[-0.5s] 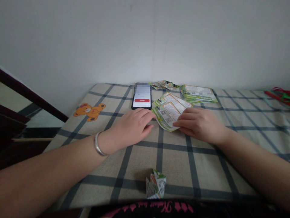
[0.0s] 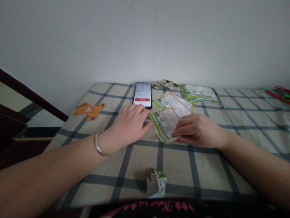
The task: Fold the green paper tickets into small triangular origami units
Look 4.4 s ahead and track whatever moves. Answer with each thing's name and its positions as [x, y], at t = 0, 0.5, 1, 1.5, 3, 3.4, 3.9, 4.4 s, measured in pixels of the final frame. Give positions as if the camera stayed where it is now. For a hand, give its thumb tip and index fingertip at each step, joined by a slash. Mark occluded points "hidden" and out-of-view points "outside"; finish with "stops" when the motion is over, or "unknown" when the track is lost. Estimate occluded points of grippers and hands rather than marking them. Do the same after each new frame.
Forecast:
left hand: [151, 123]/[150, 114] [152, 126]/[151, 116] [153, 124]/[153, 120] [154, 127]/[156, 121] [159, 127]/[160, 122] [155, 125]/[159, 122] [152, 118]/[156, 117] [152, 117]/[155, 115]
right hand: [177, 139]/[173, 139] [175, 143]/[172, 142] [172, 137]/[172, 133] [170, 126]/[169, 121] [172, 123]/[173, 124] [171, 123]/[169, 121] [174, 122]/[173, 120] [171, 124]/[174, 122]

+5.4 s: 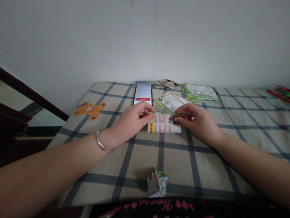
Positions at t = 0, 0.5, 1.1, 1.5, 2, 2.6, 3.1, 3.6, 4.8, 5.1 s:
left hand: [155, 116]/[153, 113] [153, 115]/[153, 114] [153, 117]/[154, 114] [153, 116]/[154, 116] [153, 119]/[154, 118] [153, 120]/[152, 118] [153, 121]/[154, 115] [153, 125]/[157, 126] [147, 134]/[158, 133] [148, 134]/[160, 133]
right hand: [174, 119]/[176, 114] [175, 118]/[177, 116] [175, 118]/[177, 115] [175, 118]/[176, 116] [174, 119]/[174, 119] [172, 120]/[173, 119] [171, 120]/[170, 119] [172, 121]/[166, 125] [169, 130]/[167, 126] [168, 131]/[168, 126]

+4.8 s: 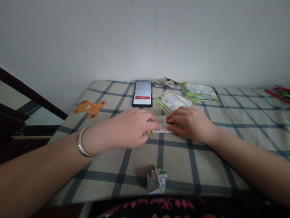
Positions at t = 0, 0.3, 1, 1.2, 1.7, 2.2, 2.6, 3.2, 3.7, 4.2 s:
left hand: [147, 131]/[157, 130] [147, 131]/[159, 130] [148, 137]/[163, 135] [148, 139]/[162, 134] [150, 138]/[164, 134] [148, 136]/[161, 135] [144, 135]/[158, 138] [140, 132]/[150, 138] [138, 131]/[147, 138] [138, 132]/[147, 138]
right hand: [169, 127]/[167, 124] [168, 129]/[167, 123] [168, 127]/[167, 123] [168, 128]/[166, 124] [168, 131]/[164, 129] [169, 134]/[164, 137] [170, 135]/[165, 137] [174, 136]/[170, 138] [181, 134]/[175, 138] [187, 132]/[181, 139]

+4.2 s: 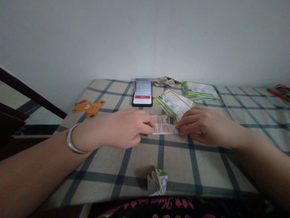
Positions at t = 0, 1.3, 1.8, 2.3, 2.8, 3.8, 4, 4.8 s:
left hand: [139, 133]/[148, 139] [146, 133]/[155, 139] [144, 129]/[146, 139] [149, 134]/[153, 132] [151, 130]/[154, 129] [152, 127]/[153, 128] [156, 127]/[154, 129] [156, 126]/[156, 126]
right hand: [189, 133]/[183, 139] [180, 134]/[176, 139] [184, 131]/[181, 139] [183, 133]/[176, 133] [179, 135]/[170, 126] [178, 134]/[170, 133] [176, 136]/[167, 135] [174, 136]/[168, 136]

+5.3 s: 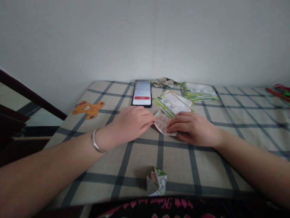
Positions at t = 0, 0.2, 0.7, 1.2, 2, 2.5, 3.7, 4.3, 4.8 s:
left hand: [153, 123]/[153, 123] [152, 121]/[155, 119] [153, 123]/[159, 118] [157, 123]/[163, 119] [160, 126]/[165, 122] [158, 122]/[159, 117] [159, 122]/[158, 118] stops
right hand: [177, 135]/[167, 135] [175, 132]/[167, 133] [175, 130]/[170, 128] [173, 126]/[170, 123] [170, 126]/[170, 125] [169, 124]/[172, 121] [168, 123]/[175, 119] [170, 121]/[176, 120] [170, 120]/[175, 121]

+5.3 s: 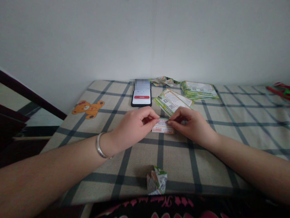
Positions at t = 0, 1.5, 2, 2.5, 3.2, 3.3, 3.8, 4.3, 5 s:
left hand: [157, 120]/[157, 121] [159, 121]/[155, 119] [159, 122]/[154, 124] [161, 126]/[159, 125] [156, 117]/[157, 116] [156, 116]/[157, 113] [157, 116]/[157, 113] [154, 120]/[155, 121] [155, 122]/[154, 122]
right hand: [167, 123]/[173, 123] [173, 121]/[177, 124] [173, 120]/[178, 123] [169, 126]/[173, 129] [168, 123]/[168, 120] [168, 122]/[170, 118] [170, 120]/[173, 118] [168, 123]/[169, 122] [167, 123]/[168, 123]

